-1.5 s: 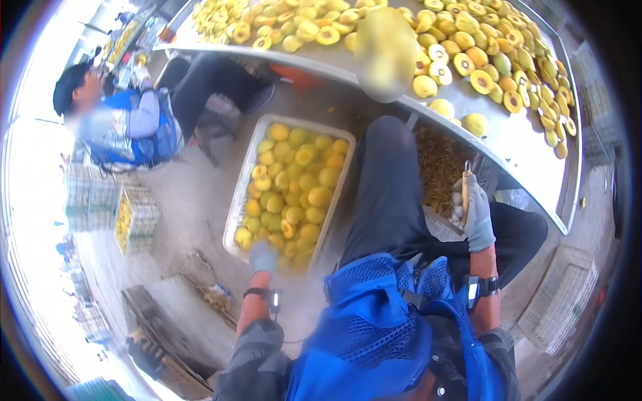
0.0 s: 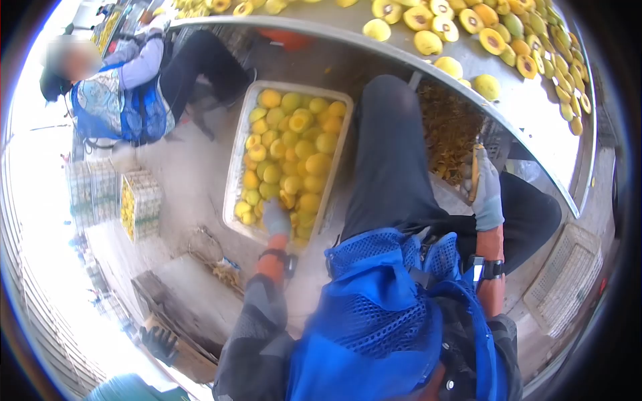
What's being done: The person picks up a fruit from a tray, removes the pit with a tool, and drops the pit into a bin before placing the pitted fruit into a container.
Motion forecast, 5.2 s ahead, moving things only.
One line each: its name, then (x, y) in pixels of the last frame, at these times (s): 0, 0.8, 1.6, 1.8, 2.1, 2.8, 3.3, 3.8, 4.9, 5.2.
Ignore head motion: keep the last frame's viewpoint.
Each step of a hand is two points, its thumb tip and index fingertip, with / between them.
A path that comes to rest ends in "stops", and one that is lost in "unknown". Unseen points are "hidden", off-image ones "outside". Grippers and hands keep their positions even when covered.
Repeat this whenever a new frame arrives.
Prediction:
wooden-handled pitting tool: (475, 168) (495, 156) (539, 177) (534, 170) (529, 172) (519, 183) (525, 200) (514, 206) (507, 173) (492, 165)
yellow peach half: (447, 68) (434, 42) (507, 113) (521, 138) (531, 151) (530, 163) (533, 173) (538, 171) (226, 204) (242, 210)
left hand: (286, 208)/(277, 201) (474, 75)/(466, 63) (519, 114)/(518, 98) (534, 123)/(533, 110) (533, 111)/(544, 135) (532, 114)/(544, 152) (547, 124)/(539, 164) (541, 108)/(552, 167) (213, 200)/(219, 193) (228, 212)/(227, 206)
right hand: (481, 147)/(468, 159) (498, 152)/(484, 164) (538, 187)/(523, 187) (533, 178)/(515, 178) (533, 180)/(510, 172) (518, 189)/(493, 195) (528, 202)/(497, 224) (531, 195)/(508, 221) (522, 159)/(498, 163) (504, 145)/(482, 153)

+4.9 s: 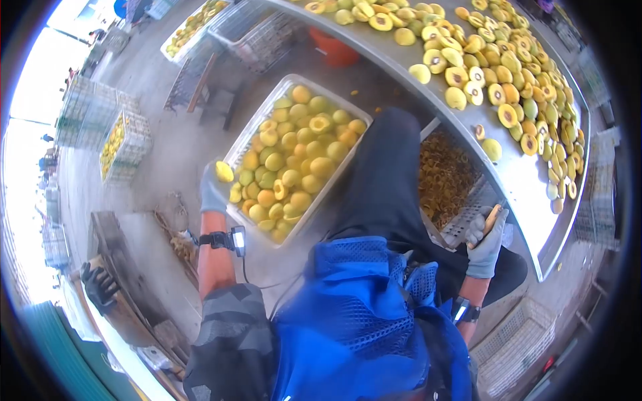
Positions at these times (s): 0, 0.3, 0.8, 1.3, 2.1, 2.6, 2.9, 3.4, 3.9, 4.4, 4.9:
wooden-handled pitting tool: (491, 220) (480, 210) (474, 207) (471, 204) (489, 208) (518, 203) (513, 198) (505, 193) (504, 202) (498, 216) (499, 212)
yellow peach half: (224, 171) (231, 185) hidden hidden hidden hidden hidden hidden hidden hidden hidden
yellow peach half: (419, 74) (419, 74) (419, 74) (419, 74) (435, 69) (510, 161) (506, 173) (508, 176) (512, 186) (522, 207) (498, 149)
left hand: (215, 161)/(222, 157) (220, 181)/(220, 176) (240, 189)/(236, 186) (330, 84)/(334, 76) (436, 75)/(437, 68) (510, 180)/(526, 159) (514, 177)/(519, 164) (514, 142)/(517, 164) (527, 149)/(518, 190) (538, 203)/(529, 204) (500, 162)/(501, 137)
right hand: (506, 210)/(485, 210) (494, 195)/(474, 198) (488, 194)/(468, 202) (483, 194)/(463, 202) (494, 205)/(477, 211) (518, 209)/(504, 210) (512, 203)/(501, 201) (506, 197)/(494, 197) (503, 200)/(485, 215) (508, 216)/(492, 230) (511, 209)/(493, 218)

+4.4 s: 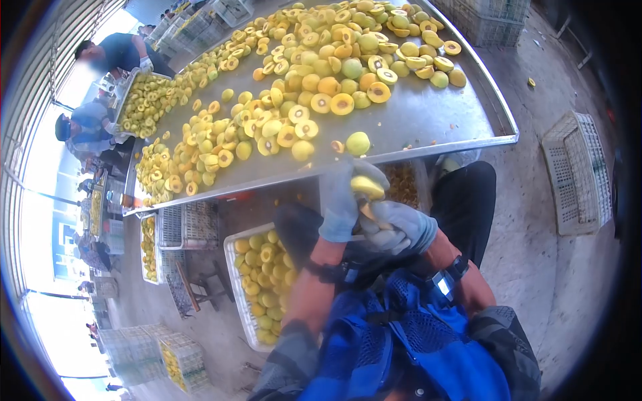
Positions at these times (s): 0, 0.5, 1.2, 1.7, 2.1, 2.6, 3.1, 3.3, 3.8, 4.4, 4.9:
wooden-handled pitting tool: (367, 212) (393, 185) (379, 200) (368, 208) (366, 210) (377, 209) (383, 207) (378, 208) (387, 202) (391, 179) (401, 182)
yellow peach half: (367, 186) (326, 167) (253, 324) (252, 321) hidden hidden hidden hidden hidden hidden hidden
yellow peach half: (268, 145) (268, 145) (268, 145) (268, 145) (268, 145) (268, 145) (268, 145) (268, 145) (270, 140) (368, 180) (359, 184)
left hand: (366, 171)/(376, 172) (340, 169)/(317, 158) (256, 327)/(249, 329) (248, 322)/(247, 325) (260, 319)/(254, 323) (256, 322)/(254, 323) (247, 301)/(244, 303) (231, 236)/(227, 231) (278, 137)/(268, 139) (359, 180)/(362, 161) (370, 186)/(366, 171)
right hand: (376, 199)/(375, 225) (400, 169)/(393, 195) (375, 185)/(372, 200) (362, 193)/(362, 208) (361, 194)/(360, 211) (373, 191)/(372, 210) (382, 190)/(379, 209) (376, 190)/(373, 209) (386, 187)/(383, 204) (386, 181)/(379, 182) (399, 188)/(386, 197)

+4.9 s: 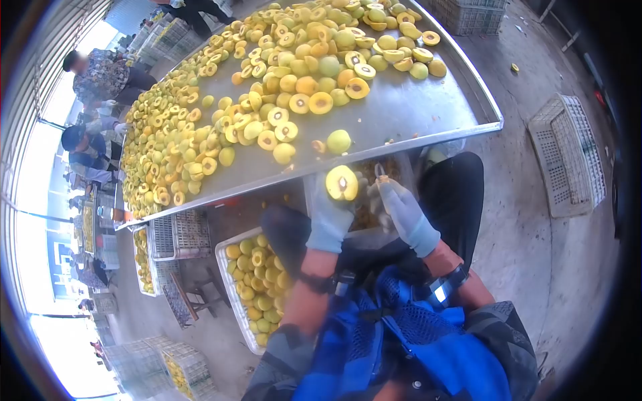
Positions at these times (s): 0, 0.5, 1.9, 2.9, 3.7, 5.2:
wooden-handled pitting tool: (382, 178) (355, 201) (348, 214) (379, 187) (360, 200) (353, 184)
yellow peach half: (341, 183) (343, 192) (343, 197) (268, 204) (250, 313) hidden
yellow peach half: (285, 153) (285, 153) (285, 153) (285, 153) (285, 153) (321, 162)
left hand: (351, 185)/(347, 170) (309, 180)/(342, 176) (316, 176)/(345, 184) (282, 199)/(256, 197) (252, 315)/(243, 314) (328, 166)/(323, 142)
right hand: (380, 185)/(368, 195) (352, 206)/(353, 206) (342, 219)/(337, 231) (387, 175)/(378, 200) (358, 183)/(352, 199) (353, 188)/(348, 203)

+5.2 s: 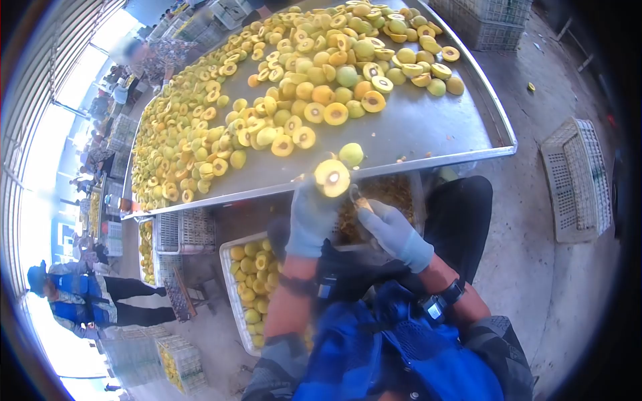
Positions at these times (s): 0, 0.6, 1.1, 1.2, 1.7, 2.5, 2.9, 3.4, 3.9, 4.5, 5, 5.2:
wooden-handled pitting tool: (362, 204) (362, 206) (365, 215) (365, 218) (356, 238) (371, 223) (377, 226) (360, 232) (363, 220) (376, 208) (367, 205) (337, 211)
yellow peach half: (332, 177) (351, 196) (357, 200) (359, 201) (362, 219) (261, 215) (243, 334) hidden hidden hidden hidden hidden
yellow peach half: (283, 146) (283, 146) (283, 146) (283, 146) (283, 146) (283, 146) (283, 146) (283, 146) (283, 146) (288, 142) (291, 169) (296, 188)
left hand: (338, 183)/(335, 158) (330, 180)/(356, 174) (333, 179)/(364, 186) (334, 182)/(365, 190) (353, 192)/(375, 214) (257, 208)/(264, 203) (240, 329)/(237, 329) (273, 339)/(267, 339) (224, 242)/(219, 236) (293, 143)/(280, 145) (287, 169)/(290, 157) (291, 189)/(304, 168)
right hand: (361, 208)/(355, 222) (358, 212)/(353, 225) (360, 222)/(357, 230) (359, 225)/(356, 231) (359, 236)/(361, 257) (368, 208)/(377, 226) (365, 215)/(380, 229) (350, 226)/(360, 240) (360, 217)/(368, 233) (376, 213)/(374, 225) (367, 203)/(358, 221) (338, 218)/(333, 230)

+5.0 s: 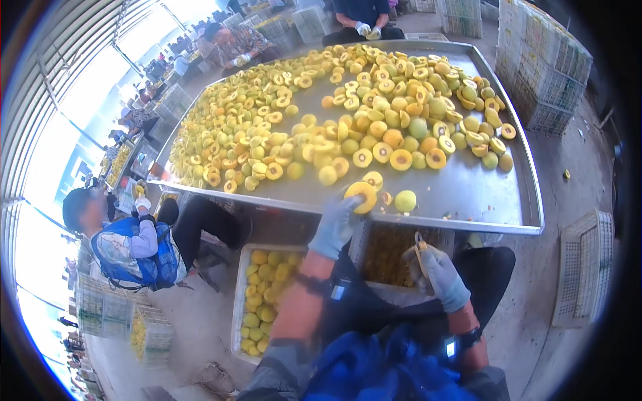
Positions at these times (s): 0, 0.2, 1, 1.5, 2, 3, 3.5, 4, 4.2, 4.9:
wooden-handled pitting tool: (421, 248) (401, 246) (406, 246) (407, 258) (406, 272) (413, 257) (405, 261) (412, 262) (421, 258) (414, 261)
yellow peach half: (360, 197) (366, 217) (396, 237) (406, 244) (410, 255) (253, 339) hidden hidden hidden hidden
left hand: (360, 196)/(362, 187) (364, 215)/(376, 201) (379, 216)/(403, 213) (383, 217)/(414, 228) (396, 222)/(421, 248) (256, 337)/(254, 334) (290, 354)/(279, 347) (291, 351)/(282, 347) (280, 350)/(272, 347) (302, 242)/(300, 239)
right hand: (423, 246)/(408, 260) (400, 252)/(390, 261) (401, 255)/(403, 259) (401, 263)/(400, 272) (417, 262)/(408, 286) (414, 242)/(406, 257) (406, 246)/(400, 261) (416, 248)/(405, 261) (425, 245)/(414, 257) (418, 247)/(408, 267)

